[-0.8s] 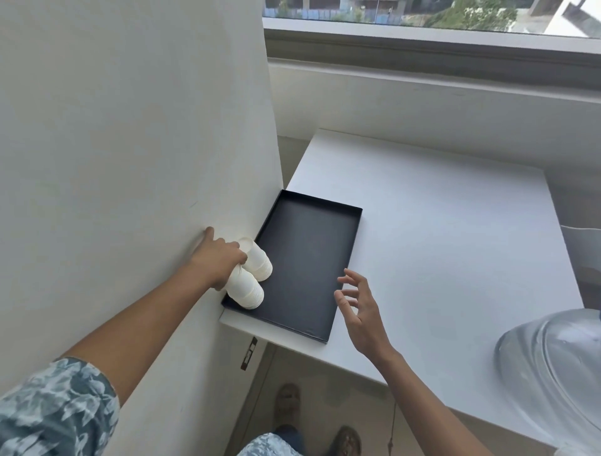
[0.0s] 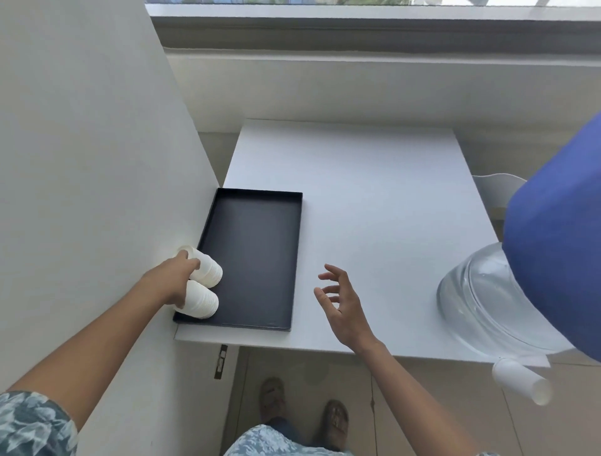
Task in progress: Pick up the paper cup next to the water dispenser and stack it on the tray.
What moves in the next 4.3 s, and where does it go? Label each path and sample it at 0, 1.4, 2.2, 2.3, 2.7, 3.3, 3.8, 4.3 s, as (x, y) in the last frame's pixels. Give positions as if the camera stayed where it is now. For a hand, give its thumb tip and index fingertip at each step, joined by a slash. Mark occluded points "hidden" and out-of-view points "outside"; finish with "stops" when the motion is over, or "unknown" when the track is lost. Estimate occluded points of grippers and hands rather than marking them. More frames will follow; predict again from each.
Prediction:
white paper cup: (521, 381) (538, 382) (509, 354) (484, 336) (391, 284) (223, 218) (182, 233) (185, 252)
left hand: (177, 306)/(192, 270) (424, 345)/(423, 327) (428, 342)/(437, 320) (421, 342)/(431, 305) (380, 302)/(379, 259) (241, 225)/(215, 212) (190, 244)/(172, 227) (176, 244)/(181, 239)
right hand: (316, 290)/(323, 268) (503, 375)/(538, 378) (466, 354)/(500, 340) (438, 335)/(467, 318) (363, 297)/(387, 271) (301, 277)/(317, 254) (288, 274)/(301, 251) (288, 277)/(299, 254)

